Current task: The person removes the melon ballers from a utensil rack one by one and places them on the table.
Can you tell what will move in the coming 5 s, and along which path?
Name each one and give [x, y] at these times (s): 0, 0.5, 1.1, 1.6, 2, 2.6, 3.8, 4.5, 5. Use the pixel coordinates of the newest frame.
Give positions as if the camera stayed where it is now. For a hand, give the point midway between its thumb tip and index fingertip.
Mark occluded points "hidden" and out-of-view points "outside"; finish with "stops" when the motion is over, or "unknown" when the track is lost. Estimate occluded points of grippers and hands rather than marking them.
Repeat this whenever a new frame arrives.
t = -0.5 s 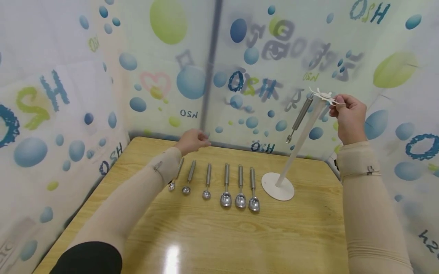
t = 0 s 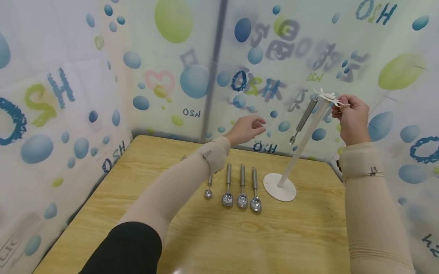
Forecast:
small steel melon baller: [304, 119] [304, 119] [303, 124] [301, 126] [300, 126] [282, 128] [230, 133] [212, 137] [196, 143]
left hand: [262, 126] [294, 112] [308, 113] [306, 115] [304, 115] [285, 118] [231, 126] [212, 129] [196, 132]

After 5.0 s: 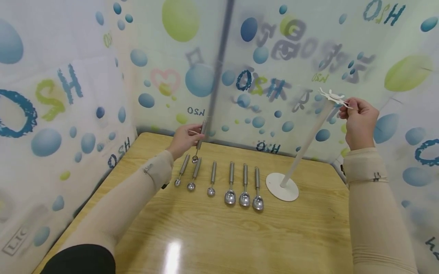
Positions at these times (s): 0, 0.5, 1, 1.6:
small steel melon baller: [200, 141] [179, 149] [171, 162] [171, 166]
left hand: [201, 130] [179, 138] [170, 151] [171, 159]

